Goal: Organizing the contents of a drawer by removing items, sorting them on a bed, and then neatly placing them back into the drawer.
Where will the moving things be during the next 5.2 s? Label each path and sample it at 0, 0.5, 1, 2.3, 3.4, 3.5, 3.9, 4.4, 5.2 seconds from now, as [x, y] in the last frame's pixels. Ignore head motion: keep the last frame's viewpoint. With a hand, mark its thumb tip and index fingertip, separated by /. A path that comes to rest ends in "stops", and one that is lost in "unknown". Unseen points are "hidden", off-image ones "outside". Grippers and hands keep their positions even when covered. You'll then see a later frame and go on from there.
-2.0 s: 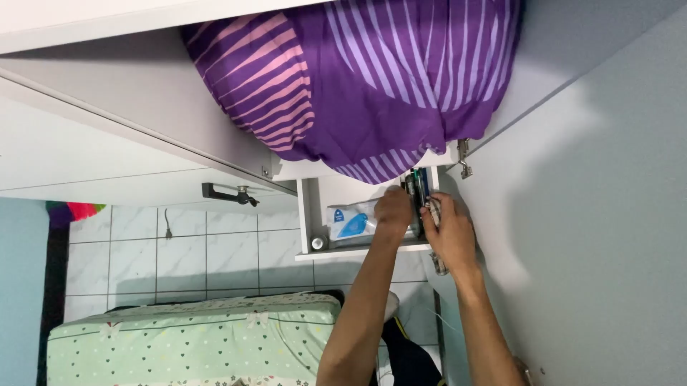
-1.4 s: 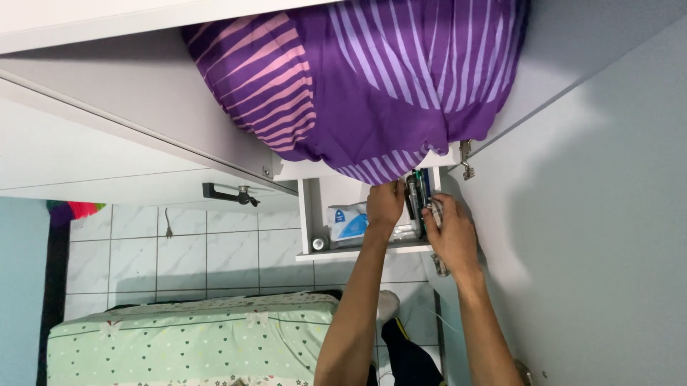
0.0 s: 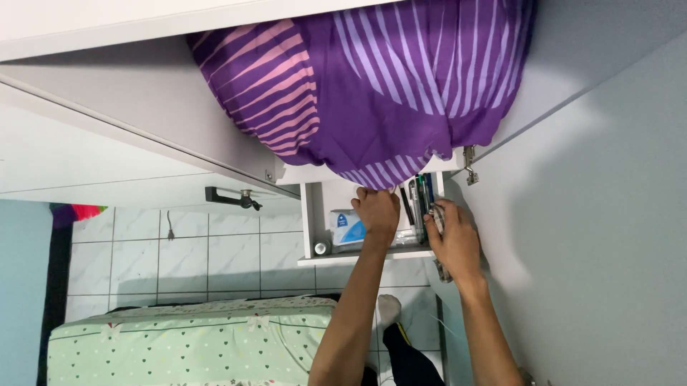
plaid cloth: [438, 236] [438, 235] [439, 236] [416, 250] outside outside outside [259, 379] outside
left hand: [390, 200]/[388, 202] [405, 206]/[398, 206] [403, 196]/[397, 188] [376, 229]/[374, 229] outside outside outside outside outside
right hand: [425, 216]/[439, 204] [426, 217]/[438, 203] [425, 215]/[438, 202] [393, 226]/[399, 213] outside outside outside outside/[239, 370] outside

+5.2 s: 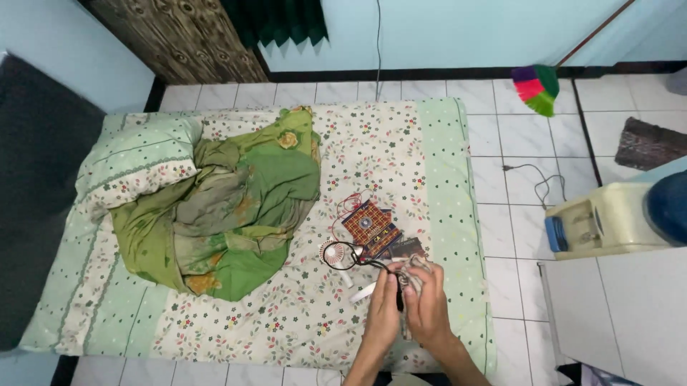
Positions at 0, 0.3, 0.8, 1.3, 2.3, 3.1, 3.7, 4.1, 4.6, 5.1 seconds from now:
plaid cloth: [413, 277] [446, 302] [451, 325] [441, 359] [440, 365] [445, 319] [434, 292] [426, 313] [431, 340] [433, 361]
black charger with cable: [395, 281] [407, 290] [422, 284] [412, 280] [432, 297] [407, 280] [410, 291] [408, 266] [405, 267] [416, 273]
left hand: [392, 274]/[408, 264] [398, 269]/[421, 257] [414, 265]/[443, 260] [400, 266]/[428, 261] [408, 299]/[397, 298] [403, 277]/[428, 290] [393, 278]/[398, 317] [390, 274]/[403, 297] [385, 267]/[407, 249] [419, 284]/[420, 277]
right hand: [412, 287]/[410, 267] [426, 285]/[423, 265] [438, 293]/[435, 276] [418, 316]/[413, 301] [438, 293]/[431, 269] [433, 299]/[437, 274] [427, 277]/[434, 263] [406, 303]/[409, 293] [430, 276]/[427, 256] [427, 280]/[422, 264]

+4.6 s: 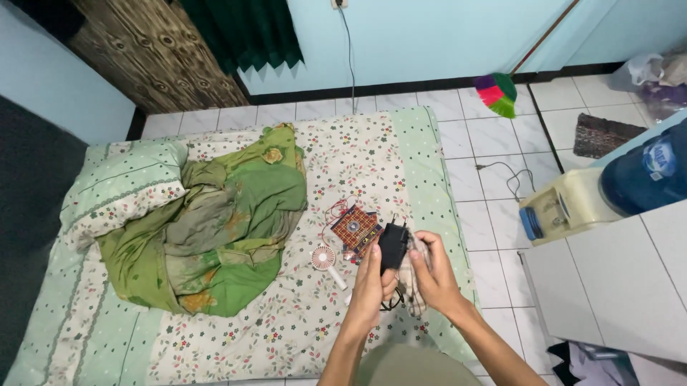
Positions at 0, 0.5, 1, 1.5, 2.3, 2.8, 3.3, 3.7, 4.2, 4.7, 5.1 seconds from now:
plaid cloth: [414, 279] [416, 290] [407, 282] [407, 265] [396, 267] stops
black charger with cable: [393, 246] [403, 249] [371, 255] [403, 240] [384, 235] [371, 250] [387, 307] [382, 296] [360, 252] [353, 239] [325, 219]
left hand: [375, 246]/[394, 231] [405, 256]/[407, 253] [402, 247]/[397, 236] [389, 246]/[402, 259] [368, 240]/[378, 259] [368, 247]/[381, 255] [397, 303]/[385, 318] [390, 294]/[375, 310] [357, 253]/[366, 249] [352, 242]/[355, 225] [321, 221]/[323, 203]
right hand: [415, 251]/[411, 236] [413, 253]/[407, 243] [418, 254]/[390, 263] [406, 259]/[405, 251] [389, 289]/[384, 305] [399, 296]/[410, 303] [400, 271]/[409, 274] [394, 265]/[413, 270] [391, 304]/[394, 320] [400, 303]/[409, 275] [414, 303]/[417, 313]

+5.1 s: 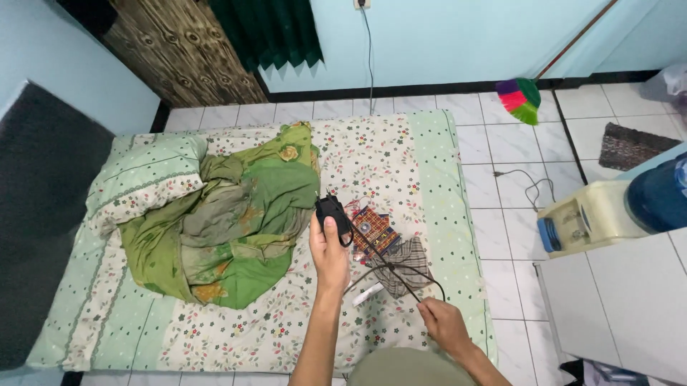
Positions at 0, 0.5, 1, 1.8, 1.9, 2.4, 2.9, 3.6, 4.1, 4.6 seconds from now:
black charger with cable: [333, 217] [335, 225] [342, 236] [344, 244] [339, 241] [347, 240] [344, 227] [369, 232] [377, 270] [369, 267]
left hand: [327, 219]/[331, 201] [330, 229]/[336, 211] [337, 236]/[344, 220] [339, 246]/[350, 230] [335, 242]/[344, 228] [344, 244]/[351, 226] [340, 234]/[335, 214] [364, 239]/[359, 216] [375, 269]/[377, 261] [370, 268]/[370, 258]
right hand: [419, 306]/[422, 315] [400, 294]/[417, 306] [398, 300]/[392, 304] [414, 281]/[417, 287] [431, 265]/[431, 272] [398, 265]/[397, 242] [392, 297]/[380, 304] [382, 287]/[388, 304] [386, 236]/[406, 242] [382, 247]/[389, 252]

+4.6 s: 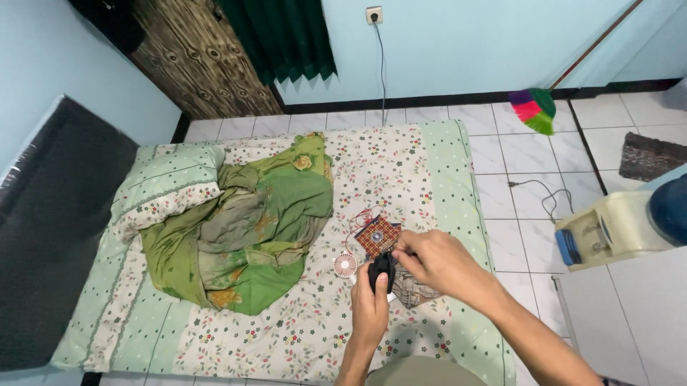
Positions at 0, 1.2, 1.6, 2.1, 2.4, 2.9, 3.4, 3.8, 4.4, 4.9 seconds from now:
black charger with cable: [381, 272] [374, 283] [379, 271] [364, 266] [387, 290] [381, 287] [377, 275] [372, 277] [384, 284] [384, 285]
left hand: [382, 274]/[382, 264] [371, 282]/[378, 281] [368, 266]/[380, 257] [355, 260]/[368, 256] [383, 281]/[390, 280] [383, 282]/[386, 276] [395, 271]/[385, 276] [387, 275]/[379, 273] [389, 284]/[377, 263] [394, 279]/[393, 275]
right hand: [394, 253]/[401, 258] [390, 270]/[393, 278] [393, 293]/[396, 312] [384, 306]/[403, 325] [393, 275]/[398, 282] [385, 267]/[390, 268] [395, 305]/[400, 317] [392, 306]/[398, 322] [396, 299]/[395, 300] [398, 284]/[385, 275]

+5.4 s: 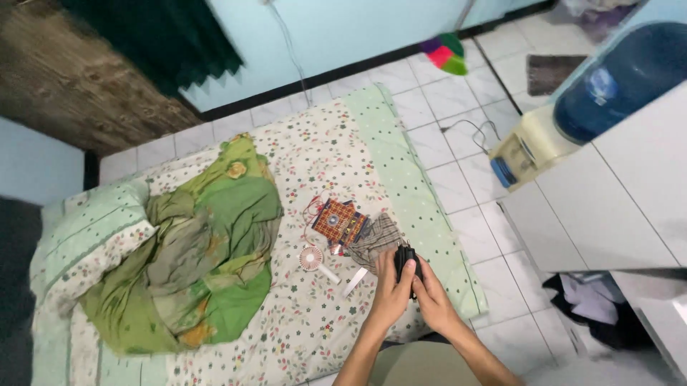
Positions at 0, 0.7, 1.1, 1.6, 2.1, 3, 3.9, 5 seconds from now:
black charger with cable: [407, 265] outside outside outside outside outside outside hidden
left hand: [409, 261]/[409, 253] [677, 360]/[667, 344] outside [679, 283]/[675, 278] outside/[682, 281] outside/[680, 282] [437, 260]/[438, 265] [336, 252]/[335, 250]
right hand: [413, 275]/[407, 252] [679, 372]/[682, 359] outside outside outside outside [469, 257]/[474, 270] [361, 256]/[360, 252]

